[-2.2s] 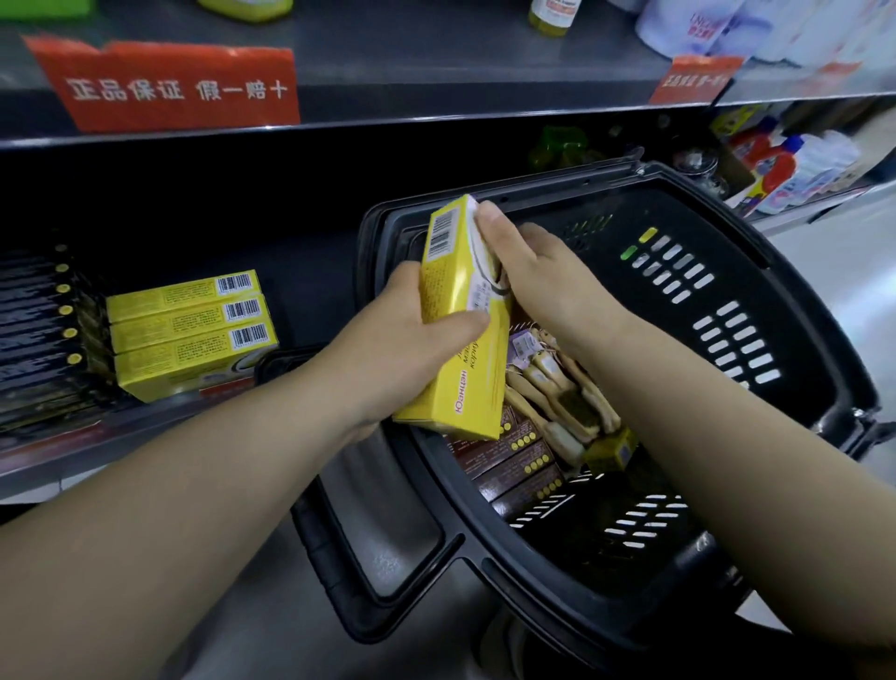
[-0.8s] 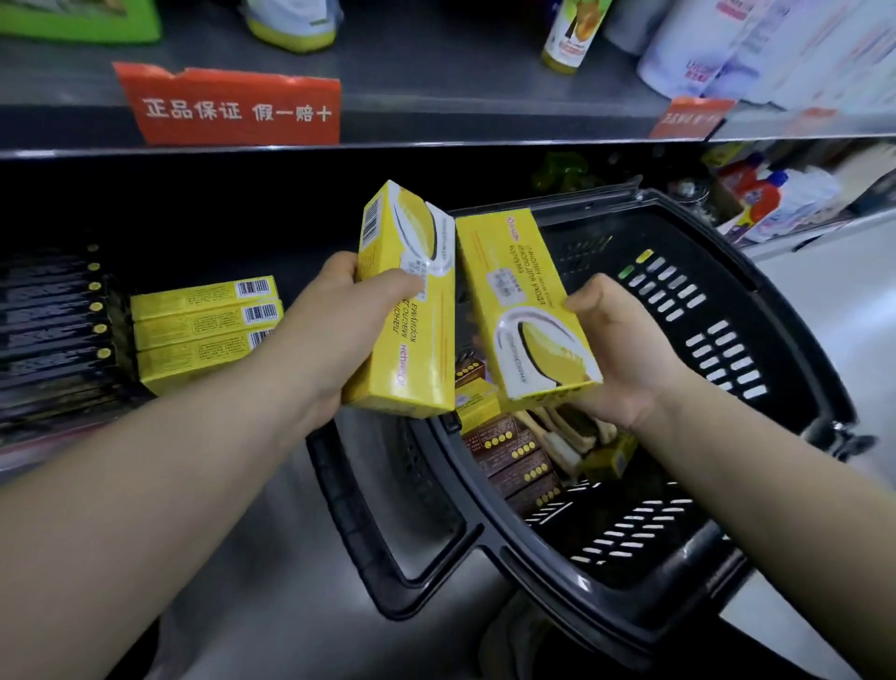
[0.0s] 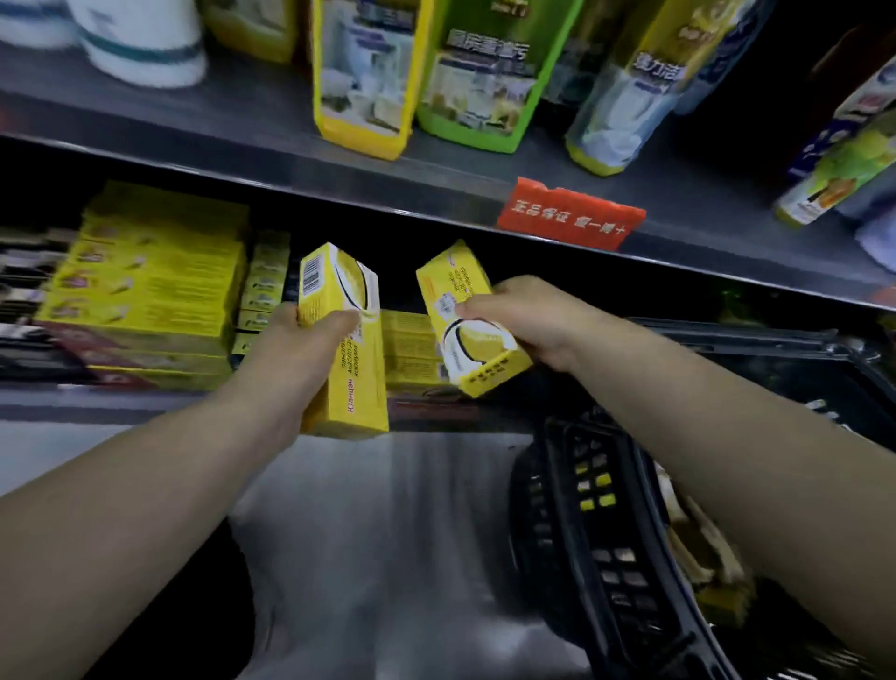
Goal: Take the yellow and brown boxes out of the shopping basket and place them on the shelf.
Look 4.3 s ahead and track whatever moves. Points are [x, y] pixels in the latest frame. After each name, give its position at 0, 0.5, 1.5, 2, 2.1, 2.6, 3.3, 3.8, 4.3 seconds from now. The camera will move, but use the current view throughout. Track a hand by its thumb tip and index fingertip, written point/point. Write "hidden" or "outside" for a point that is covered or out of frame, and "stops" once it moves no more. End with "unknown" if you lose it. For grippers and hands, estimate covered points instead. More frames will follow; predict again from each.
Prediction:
yellow shoe polish box: [343, 341] [287, 324] [388, 328] [417, 256] [408, 270] [409, 281] stops
yellow shoe polish box: [469, 320] [407, 299] stops
yellow shoe polish box: [682, 507] [682, 507] [682, 507] [682, 507] [682, 507] [682, 507] [682, 507] [629, 476] [895, 492]
left hand: [350, 304]/[338, 305] [283, 288]/[273, 284] [373, 341]/[340, 285] [361, 341]/[350, 309] [362, 338]/[356, 306] [424, 348]/[420, 316] [710, 474]/[713, 444] [699, 460]/[684, 449] [738, 426]/[711, 355]
right hand: [455, 310]/[462, 319] [420, 297]/[418, 278] [392, 341]/[399, 297] [432, 259]/[440, 233] [426, 264]/[429, 242] [436, 292]/[431, 267] [635, 477]/[635, 485] [584, 470]/[600, 479] [791, 405]/[750, 367]

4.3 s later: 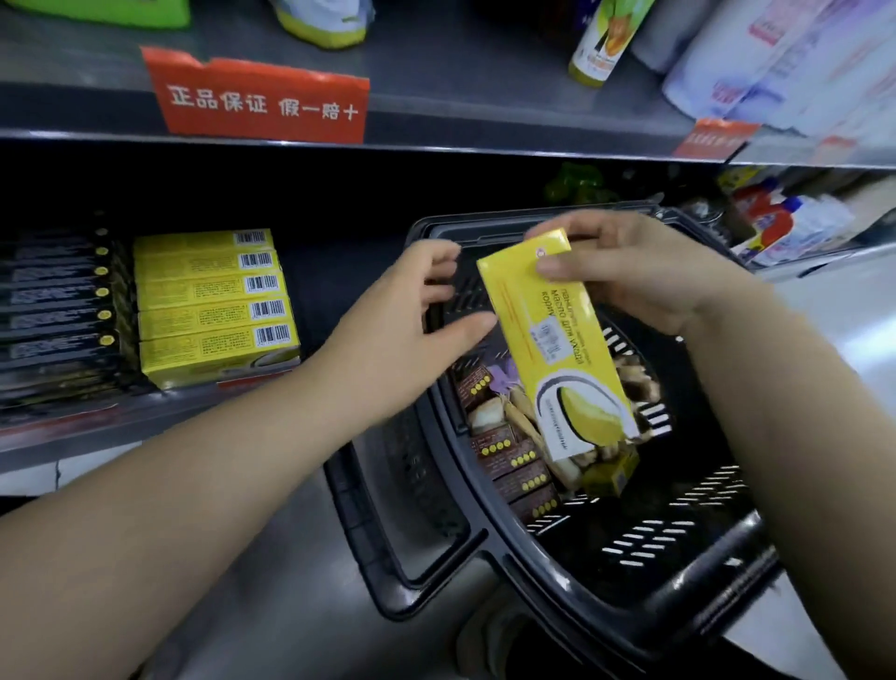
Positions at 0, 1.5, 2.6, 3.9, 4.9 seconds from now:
yellow shoe polish box: [557, 348] [192, 220] [204, 220] stops
brown shoe polish box: [476, 386] hidden hidden hidden [528, 290]
left hand: [497, 315]/[472, 244] [96, 292]/[119, 277] [377, 311]/[388, 283] [520, 326]/[533, 302] [550, 254]/[546, 293]
right hand: [546, 278]/[522, 248] [228, 220]/[225, 200] [388, 289]/[352, 264] [460, 390]/[455, 375] [512, 388]/[509, 381]

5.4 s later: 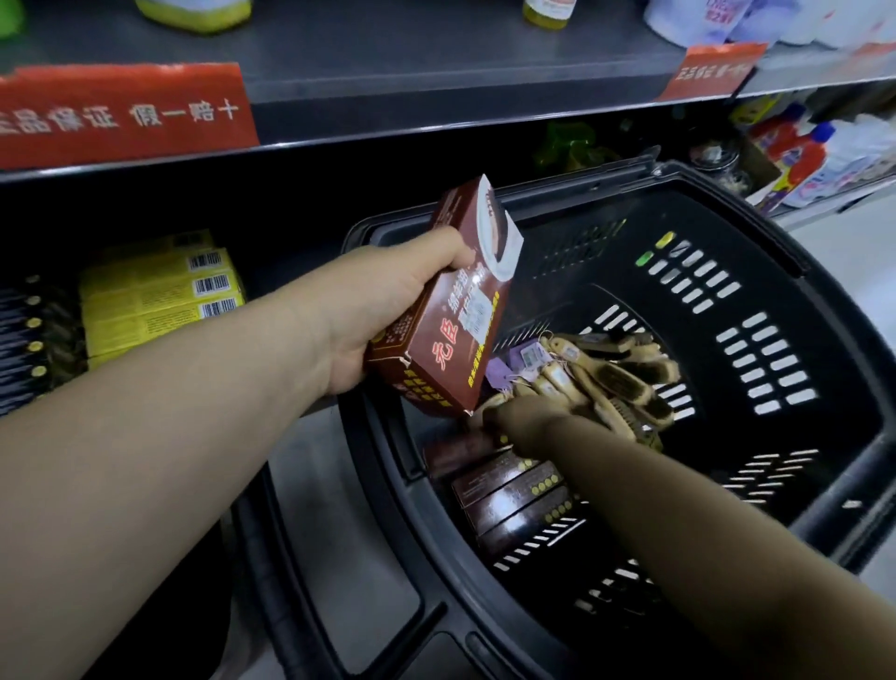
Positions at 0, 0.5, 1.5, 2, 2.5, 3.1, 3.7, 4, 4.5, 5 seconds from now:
brown shoe polish box: [451, 297] [381, 322] [14, 374] [80, 357] [50, 343] [64, 331] [93, 338] [105, 334] [130, 330] [205, 344]
brown shoe polish box: [465, 449] [524, 327] [96, 354] [161, 397] [275, 314] [294, 309] [322, 329] [322, 340] [314, 342] [312, 343]
left hand: [430, 256]/[424, 273] [407, 276]/[417, 304] outside/[28, 328] [70, 317]/[90, 318] [57, 302]/[48, 303] [82, 298]/[59, 291] [109, 316]/[101, 299] [123, 318]/[121, 300] [141, 310]/[125, 297] [186, 336]/[151, 299]
right hand: [497, 433]/[482, 414] [559, 357]/[524, 351] [78, 297]/[59, 349] [105, 370]/[150, 384] [256, 300]/[282, 293] [311, 309]/[325, 269] [366, 321]/[347, 298] [353, 330]/[338, 306] [358, 339]/[331, 289] [219, 353]/[194, 297]

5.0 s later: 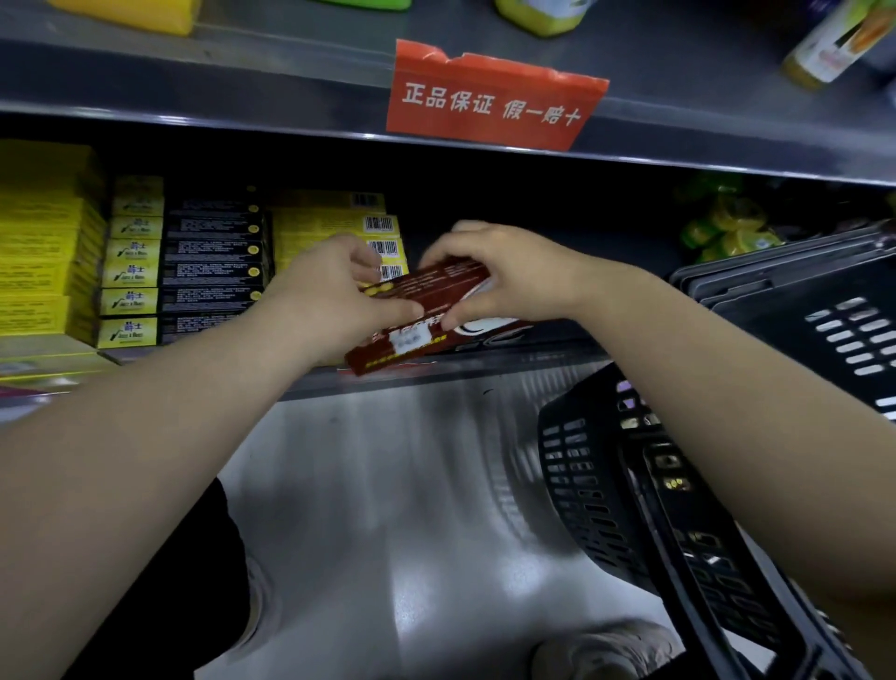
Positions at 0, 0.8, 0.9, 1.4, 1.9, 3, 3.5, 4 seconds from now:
brown shoe polish box: [427, 314] [460, 296] [459, 298] [440, 291] stops
brown shoe polish box: hidden hidden hidden hidden [656, 492] [796, 416] [781, 401] [755, 380]
brown shoe polish box: hidden hidden hidden hidden [822, 552] [822, 552] [787, 477] [763, 427]
left hand: [427, 305]/[388, 261] [417, 293]/[427, 284] [427, 295]/[434, 285] [687, 358]/[706, 354] [791, 441]/[734, 442] [819, 384]/[773, 392] [840, 378]/[786, 357] [786, 350]/[740, 331]
right hand: [439, 325]/[419, 267] [488, 350]/[469, 280] [494, 349]/[469, 280] [683, 310]/[670, 268] [681, 498]/[655, 454] [775, 456]/[828, 418] unknown

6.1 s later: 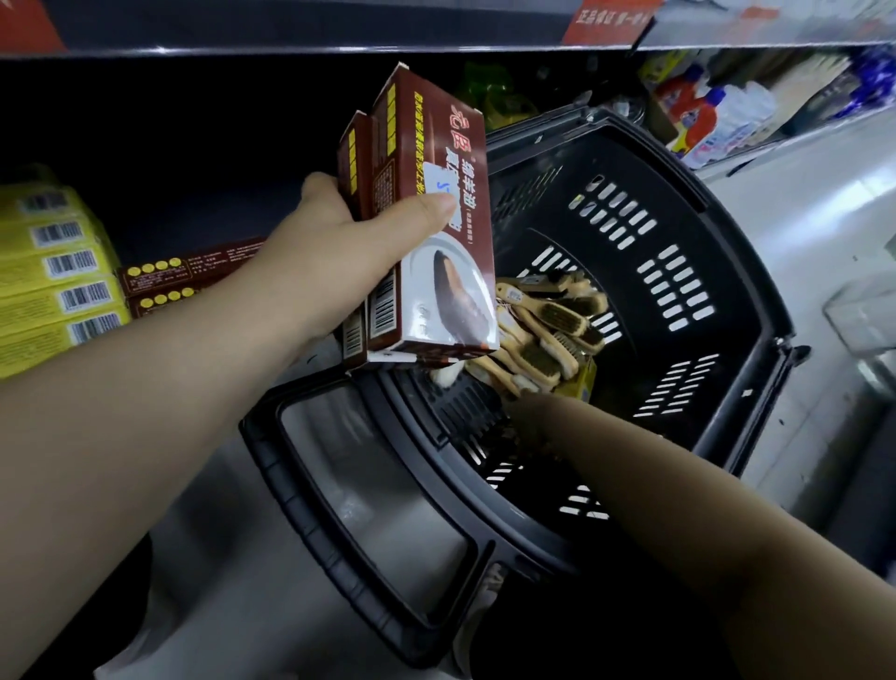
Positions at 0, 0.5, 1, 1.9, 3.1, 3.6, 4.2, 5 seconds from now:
brown shoe polish box: [361, 245] [356, 259] [177, 280] [19, 357] outside [58, 294] [25, 282] [127, 311]
brown shoe polish box: [431, 217] [419, 218] [145, 256] outside outside [106, 216] [166, 208] [175, 211]
brown shoe polish box: hidden [559, 254] [332, 339] [35, 246] [194, 233] stops
left hand: [447, 193]/[383, 186] [420, 168]/[353, 195] [129, 219]/[110, 169] outside outside outside outside [79, 284]/[34, 250]
right hand: [521, 448]/[516, 412] [576, 296]/[571, 279] [280, 378]/[356, 250] [25, 248]/[39, 270] [18, 230]/[24, 254] [100, 196]/[111, 217] [198, 223]/[163, 188] [83, 316]/[49, 249]

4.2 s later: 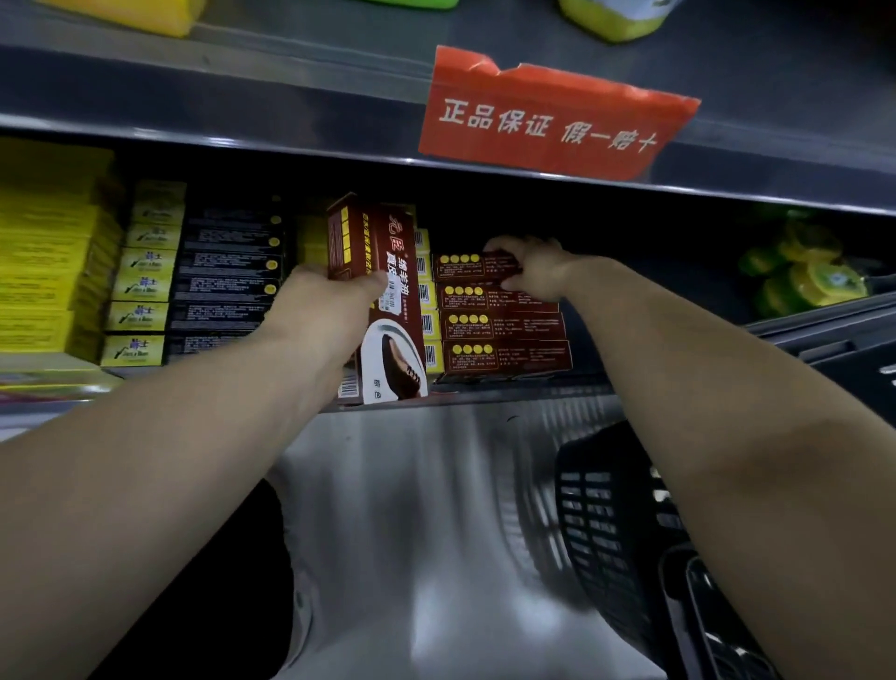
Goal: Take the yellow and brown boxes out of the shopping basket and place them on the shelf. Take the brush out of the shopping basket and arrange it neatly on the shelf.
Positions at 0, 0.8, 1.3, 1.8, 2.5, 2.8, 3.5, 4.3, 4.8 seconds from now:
brown shoe polish box: [378, 301] [432, 346] [464, 304] [493, 210] [492, 241] [500, 248] stops
wooden brush with pale bristles: hidden hidden hidden hidden hidden hidden [760, 553] [820, 509] [885, 487]
left hand: [380, 262]/[364, 269] [471, 340]/[436, 297] [461, 300]/[447, 320] [437, 294]/[433, 288] [587, 323]/[592, 282] [808, 406]/[813, 370] [889, 512]/[876, 495] [812, 519]/[811, 464] [835, 494]/[814, 489]
right hand: [502, 284]/[483, 247] [460, 366]/[442, 297] [466, 328]/[465, 319] [522, 210]/[524, 189] [548, 248]/[545, 218] [813, 396]/[804, 361] [761, 545]/[753, 522] [824, 545]/[798, 506] [772, 570]/[838, 546]

